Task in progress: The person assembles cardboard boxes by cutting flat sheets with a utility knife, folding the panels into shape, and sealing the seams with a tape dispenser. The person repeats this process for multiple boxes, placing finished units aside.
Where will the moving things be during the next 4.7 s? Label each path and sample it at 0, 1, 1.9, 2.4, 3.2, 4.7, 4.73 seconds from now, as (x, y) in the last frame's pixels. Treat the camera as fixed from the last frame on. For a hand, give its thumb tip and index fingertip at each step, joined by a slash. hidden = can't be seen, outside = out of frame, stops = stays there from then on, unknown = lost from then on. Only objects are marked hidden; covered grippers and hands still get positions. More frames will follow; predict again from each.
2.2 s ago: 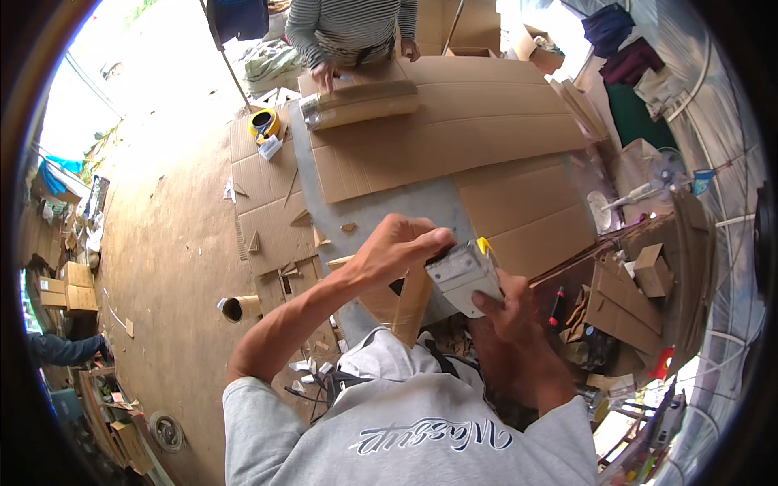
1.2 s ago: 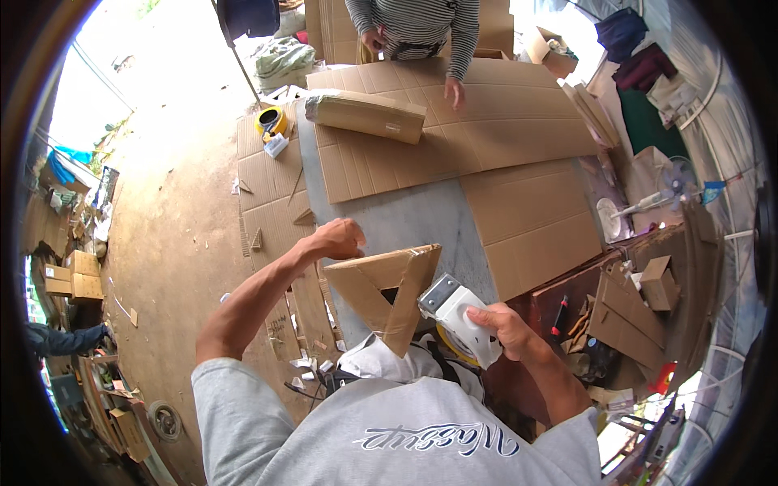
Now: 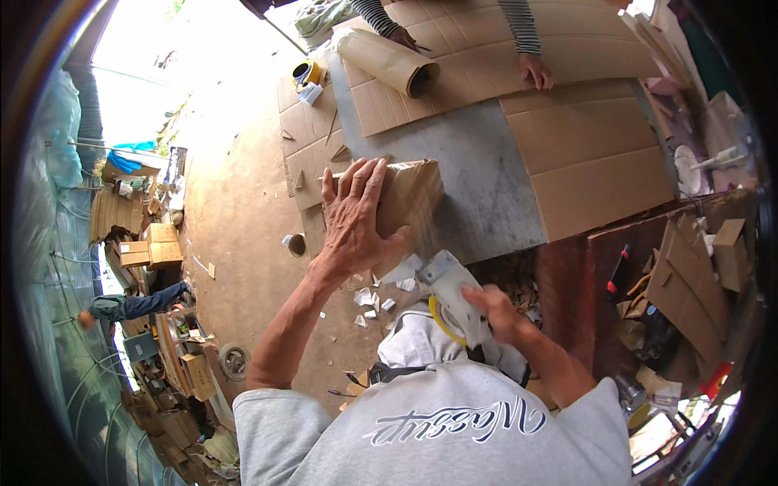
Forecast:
white tape dispenser with yellow roll: (452, 298) (442, 270) (459, 219) (460, 242) (456, 225) (428, 262) (428, 262)
triangular cardboard box: (399, 209) (394, 206) (404, 207) (404, 207) (397, 198) (405, 190) (406, 189)
left hand: (398, 231)/(383, 162) (407, 210)/(397, 171) (438, 173)/(449, 175) (395, 101)/(390, 114) (398, 177)/(394, 153) (417, 215)/(382, 160) (416, 215)/(382, 160)
right hand: (463, 286)/(446, 303) (436, 267)/(455, 263) (453, 240)/(480, 226) (471, 231)/(460, 247) (464, 206)/(451, 220) (435, 250)/(425, 266) (434, 251)/(424, 266)

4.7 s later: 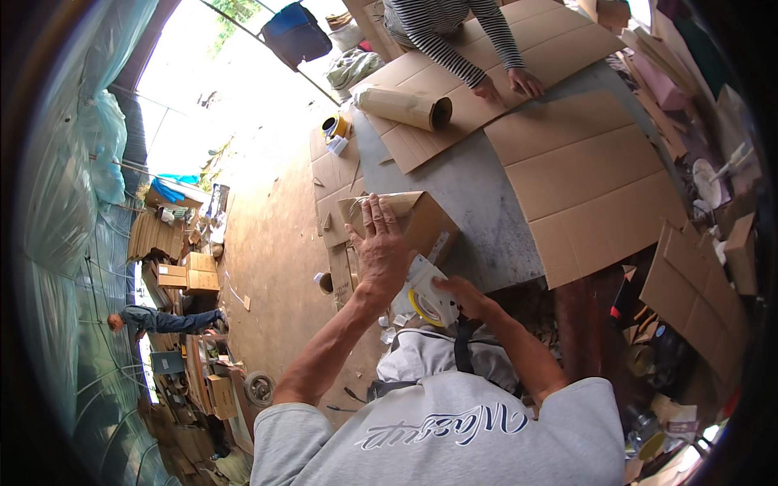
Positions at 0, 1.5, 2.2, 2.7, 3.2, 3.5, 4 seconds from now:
white tape dispenser with yellow roll: (429, 292) (436, 286) (446, 302) (508, 326) (497, 309) (475, 317) (453, 283)
triangular cardboard box: (407, 227) (412, 203) (434, 200) (463, 221) (403, 253) (403, 253) (389, 242)
left hand: (414, 249)/(382, 202) (418, 207)/(420, 173) (437, 187)/(457, 148) (502, 239)/(509, 227) (489, 266)/(496, 274) (461, 274)/(470, 287) (452, 240)/(450, 245)
right hand: (433, 281)/(427, 296) (429, 253)/(424, 270) (443, 294)/(448, 311) (513, 326)/(506, 328) (498, 322)/(507, 309) (477, 326)/(485, 321) (452, 280)/(457, 296)

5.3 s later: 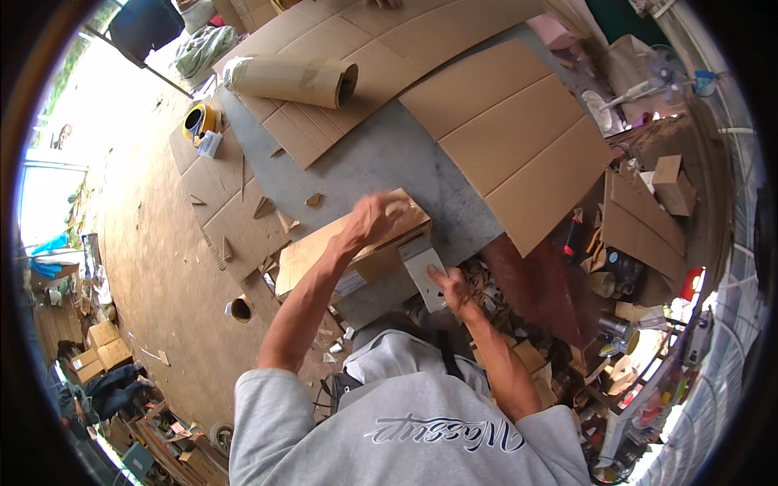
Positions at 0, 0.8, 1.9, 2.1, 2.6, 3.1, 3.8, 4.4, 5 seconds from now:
white tape dispenser with yellow roll: (425, 273) (429, 252) (428, 260) (433, 263) (429, 256) (446, 277) (436, 274) (450, 287) (438, 285)
triangular cardboard box: (353, 249) (353, 246) (361, 244) (365, 264) (365, 275) (345, 248) (367, 264) (355, 254) (341, 240)
left hand: (396, 208)/(396, 196) (358, 203)/(353, 200) (346, 205)/(336, 210) (391, 220)/(385, 198) (370, 231)/(353, 242) (334, 190)/(315, 216) (364, 232)/(357, 228) (349, 201)/(328, 223) (331, 183)/(311, 209)
right hand: (431, 267)/(428, 281) (435, 242)/(431, 260) (435, 254)/(432, 268) (438, 257)/(439, 271) (433, 245)/(435, 262) (454, 270)/(450, 283) (440, 267)/(440, 281) (457, 282)/(452, 293) (443, 279)/(437, 290)

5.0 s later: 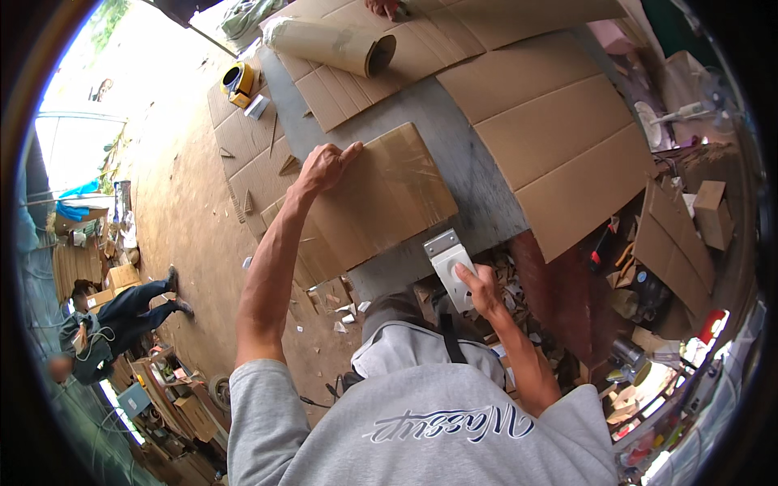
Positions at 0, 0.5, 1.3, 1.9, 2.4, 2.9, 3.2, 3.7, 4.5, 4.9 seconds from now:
white tape dispenser with yellow roll: (452, 269) (446, 249) (455, 265) (480, 283) (467, 184) (460, 194) stops
triangular cardboard box: (361, 207) (376, 239) (379, 233) (376, 224) (367, 223) (356, 223) (341, 239) (331, 273) (341, 390) (343, 384)
left hand: (358, 147)/(336, 171) (395, 225)/(397, 201) (421, 245)/(439, 221) (422, 293)/(433, 284) (339, 291)/(322, 271) (341, 300)/(321, 285) (346, 311)/(322, 302) (347, 314)/(339, 298) (400, 384)/(403, 380) (444, 366)/(444, 360)
right hand: (459, 262)/(451, 274) (450, 243)/(451, 258) (453, 256)/(468, 277) (476, 268)/(490, 278) (447, 192)/(467, 188) (366, 156)/(376, 162) (315, 226)/(326, 205) (318, 356)/(297, 345) (345, 396)/(336, 390) (337, 387)/(331, 386)

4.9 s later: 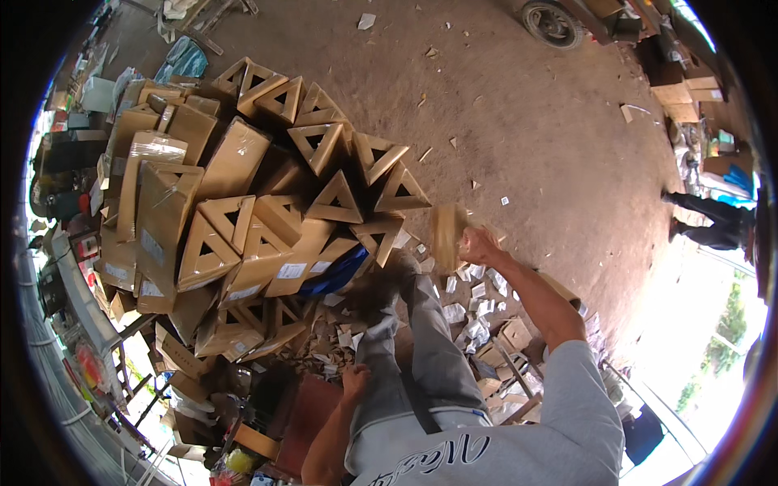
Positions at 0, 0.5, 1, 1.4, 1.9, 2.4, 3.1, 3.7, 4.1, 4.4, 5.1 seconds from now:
white tape dispenser with yellow roll: (458, 483) (458, 483) (458, 483) (458, 483) (457, 483) outside outside outside outside stops
triangular cardboard box: (447, 238) (444, 192) (425, 171) stops
flat creased cardboard sheet: outside outside outside outside outside outside outside (482, 457) (486, 461) (492, 461) (483, 463)
left hand: (365, 370)/(366, 365) (384, 368)/(384, 364) (372, 353)/(376, 347) (372, 323)/(375, 317) (430, 344)/(434, 336) (458, 450)/(456, 443) (465, 481)/(466, 480) (510, 416)/(514, 413) (516, 423)/(524, 421) (539, 400)/(547, 396) (545, 294)/(547, 293)
right hand: (461, 256)/(468, 243) (453, 213)/(443, 196) (428, 280)/(428, 275) (450, 425)/(450, 421) (447, 467)/(447, 474) (438, 482)/(432, 480) (357, 479)/(343, 477) outside (439, 474)/(443, 477) (483, 450)/(488, 456) (467, 452)/(486, 463)

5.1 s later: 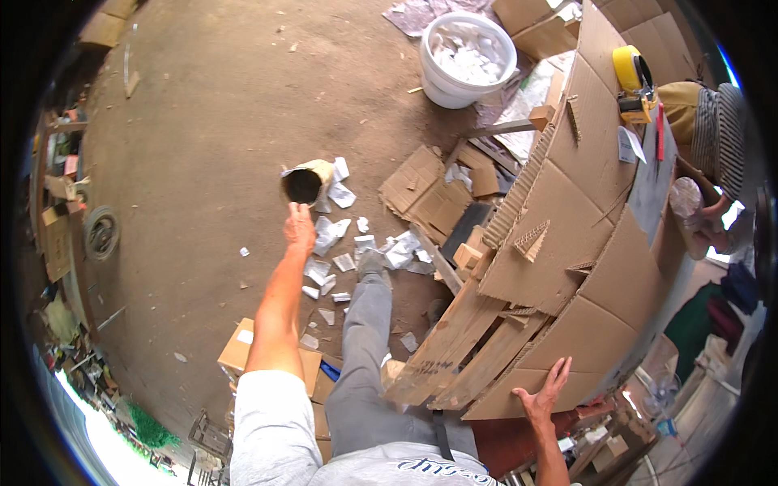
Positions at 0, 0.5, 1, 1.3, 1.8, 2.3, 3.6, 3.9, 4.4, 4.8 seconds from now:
taped cardboard tube: (309, 181) (298, 182) outside (636, 457) (608, 412) (557, 331) (589, 331) (588, 332) (593, 334) (588, 321)
small white paper label: (286, 171) (251, 163) hidden (672, 433) (615, 365) (577, 404) (580, 424) stops
left hand: (305, 218)/(306, 212) (288, 199)/(283, 201) outside outside/(598, 485) (583, 417)/(586, 417) (512, 338)/(547, 294) (580, 337)/(554, 285) (583, 339)/(553, 291) (582, 321)/(567, 278) (575, 324)/(587, 284)
right hand: (511, 392)/(563, 358) (507, 390)/(559, 358) (493, 365)/(547, 337) (499, 369)/(530, 337) (605, 353)/(607, 344) (571, 399)/(568, 399) (611, 359)/(596, 345) (607, 360)/(594, 347) (602, 355)/(589, 350) (600, 355)/(589, 350)

